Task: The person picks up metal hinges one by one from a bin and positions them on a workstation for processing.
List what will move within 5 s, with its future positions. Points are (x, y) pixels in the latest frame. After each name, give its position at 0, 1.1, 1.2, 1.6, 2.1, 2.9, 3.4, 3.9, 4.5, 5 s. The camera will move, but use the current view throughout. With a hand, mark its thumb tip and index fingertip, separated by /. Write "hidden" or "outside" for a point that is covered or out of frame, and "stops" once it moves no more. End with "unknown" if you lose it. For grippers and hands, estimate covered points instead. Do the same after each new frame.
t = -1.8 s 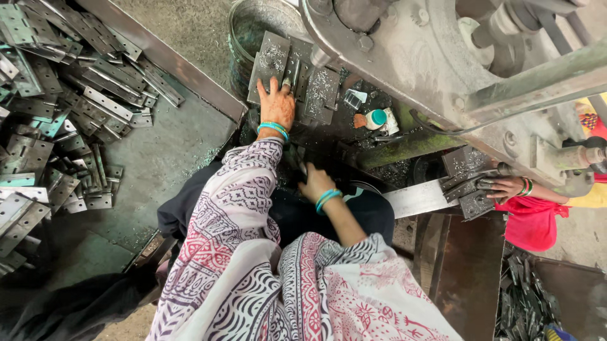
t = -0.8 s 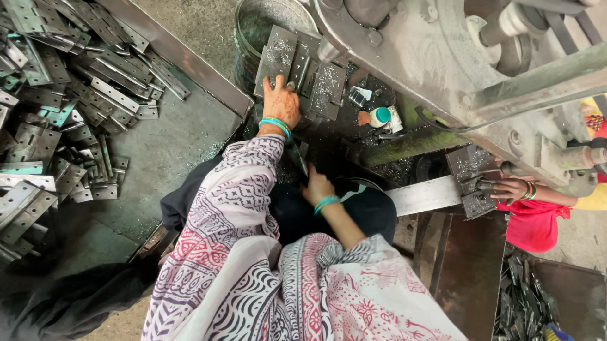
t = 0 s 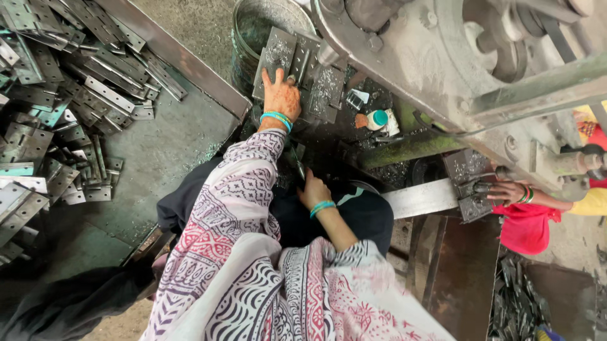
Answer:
bent metal lever handle: (299, 167) (285, 150) (288, 145) (297, 146) (297, 146) (302, 145) (303, 144) (309, 146) (314, 147) (303, 147)
left hand: (294, 98)/(292, 97) (248, 89)/(248, 78) (220, 101)/(218, 88) (130, 169)/(104, 160) (59, 210)/(32, 198) (110, 163)/(109, 160) (72, 105)/(31, 91) outside (18, 43)/outside (179, 119)/(145, 106)
right hand: (297, 190)/(307, 167) (296, 163)/(307, 150) (296, 163)/(306, 150) (304, 166)/(315, 148) (305, 167)/(315, 152) (307, 168)/(318, 152) (308, 168)/(317, 145) (316, 169)/(322, 145) (322, 172)/(328, 148) (308, 171)/(316, 150)

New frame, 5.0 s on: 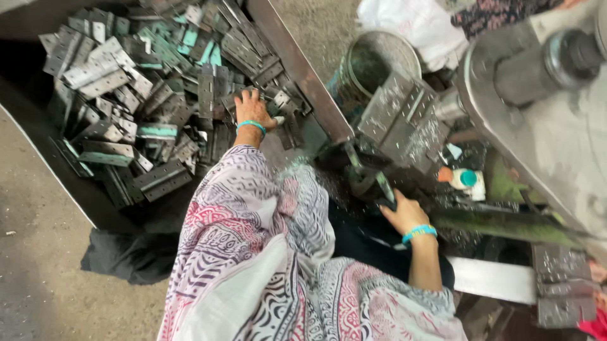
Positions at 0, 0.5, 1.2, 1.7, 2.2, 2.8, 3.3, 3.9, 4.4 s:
steel hinge: hidden (275, 124) (268, 123) (399, 126) (397, 122) (403, 117) (404, 114) (407, 110) (409, 103)
bent metal lever handle: (383, 184) (386, 185) (382, 184) (382, 182) (376, 186) (372, 186) (368, 191) (367, 192) (362, 195)
left hand: (279, 124)/(256, 104) (280, 139)/(271, 124) (274, 134)/(259, 119) (384, 154)/(391, 144) (383, 143)/(379, 135) (385, 138)/(385, 132) (389, 130)/(388, 124) (388, 131)/(391, 121) (395, 125)/(394, 116)
right hand: (382, 208)/(394, 189) (380, 207)/(395, 190) (377, 208)/(391, 193) (374, 207)/(387, 198) (368, 210)/(383, 196) (364, 215)/(379, 198) (359, 220)/(376, 201) (358, 222)/(375, 202) (353, 221)/(370, 202)

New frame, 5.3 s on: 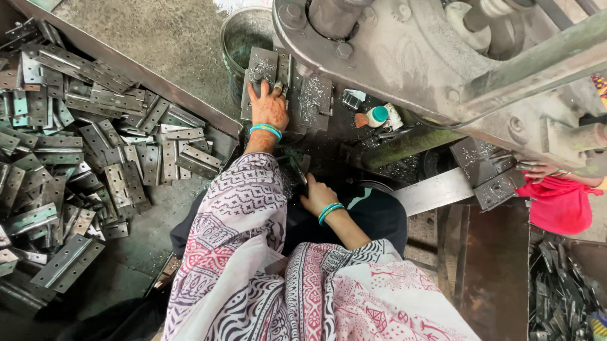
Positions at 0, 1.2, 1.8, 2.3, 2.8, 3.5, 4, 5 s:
steel hinge: (287, 74) (286, 115) (303, 116) (288, 101) (287, 96) (288, 86) (288, 72) hidden
bent metal lever handle: (298, 170) (299, 165) (300, 159) (300, 159) (299, 175) (297, 182) (295, 177) (308, 173)
left hand: (282, 105)/(282, 97) (279, 138)/(280, 127) (285, 122)/(285, 111) (289, 126)/(281, 111) (281, 120)/(280, 114) (286, 110)/(281, 105) (284, 101)/(280, 94) (250, 116)/(242, 101)
right hand: (302, 198)/(309, 177) (303, 193)/(310, 169) (314, 131)/(325, 117) (297, 131)/(293, 113) (301, 204)/(309, 177) (297, 203)/(305, 180) (296, 201)/(305, 178) (309, 195)/(315, 171)

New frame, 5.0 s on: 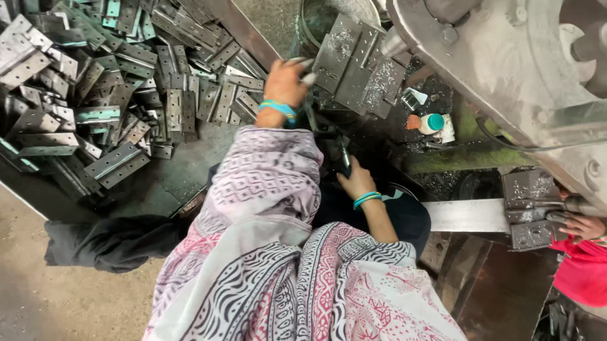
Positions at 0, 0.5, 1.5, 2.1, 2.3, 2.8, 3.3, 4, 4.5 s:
steel hinge: (248, 106) (249, 102) (358, 86) (355, 80) (360, 75) (361, 68) (363, 64) stops
left hand: (312, 79)/(309, 62) (253, 114)/(265, 104) (340, 86)/(343, 71) (343, 103)/(343, 96) (345, 96)/(347, 87) (342, 92)/(342, 89) (347, 90)/(346, 87) (351, 88)/(348, 80) (345, 84)/(345, 80)
right hand: (339, 176)/(351, 155) (341, 173)/(354, 152) (337, 174)/(352, 152) (336, 173)/(351, 151) (336, 173)/(352, 151) (337, 173)/(351, 152) (332, 182)/(346, 161) (331, 183)/(345, 163) (328, 185)/(342, 165)

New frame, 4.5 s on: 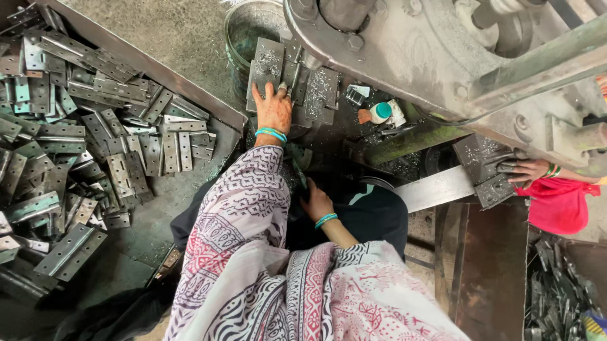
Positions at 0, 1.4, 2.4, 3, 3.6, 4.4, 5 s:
steel hinge: (295, 81) (294, 63) (294, 67) (297, 68) (297, 63) (289, 99) (294, 123)
left hand: (285, 104)/(285, 99) (291, 91)/(289, 84) (288, 99)/(286, 93) (290, 99)/(288, 93) (289, 91)/(287, 85) (280, 126)/(281, 115) (282, 133)/(287, 121)
right hand: (300, 201)/(308, 178) (302, 196)/(310, 172) (306, 190)/(313, 166) (305, 191)/(313, 167) (302, 198)/(310, 173) (302, 188)/(309, 168) (298, 183)/(310, 163)

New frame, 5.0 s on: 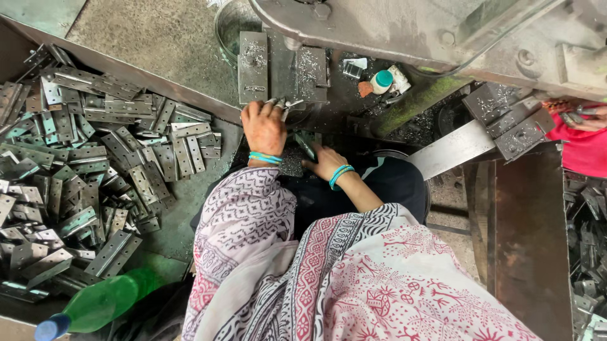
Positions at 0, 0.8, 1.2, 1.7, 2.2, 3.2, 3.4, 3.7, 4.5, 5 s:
steel hinge: (286, 105) (283, 81) (280, 80) (278, 76) (279, 64) (276, 53) (273, 49) hidden hidden hidden
steel hinge: (189, 156) (189, 156) (189, 156) (189, 156) (189, 156) (189, 156) (189, 156) (189, 156) (190, 153) (223, 122)
bent metal lever handle: (304, 146) (306, 142) (307, 139) (304, 154) (305, 154) (306, 158) (310, 163) (310, 154) (306, 148) (304, 149)
left hand: (277, 117)/(279, 104) (285, 104)/(277, 91) (280, 107)/(278, 101) (277, 104)/(275, 99) (277, 93)/(275, 86) (277, 83)/(274, 79) (280, 87)/(277, 79) (239, 100)/(231, 88) (196, 162)/(173, 156) (218, 119)/(192, 100)
right hand: (305, 164)/(313, 142) (294, 114)/(288, 97) (311, 161)/(315, 133) (311, 182)/(317, 160) (310, 178)/(316, 156) (312, 183)/(317, 159) (311, 181)/(316, 158) (313, 173)/(317, 149) stops

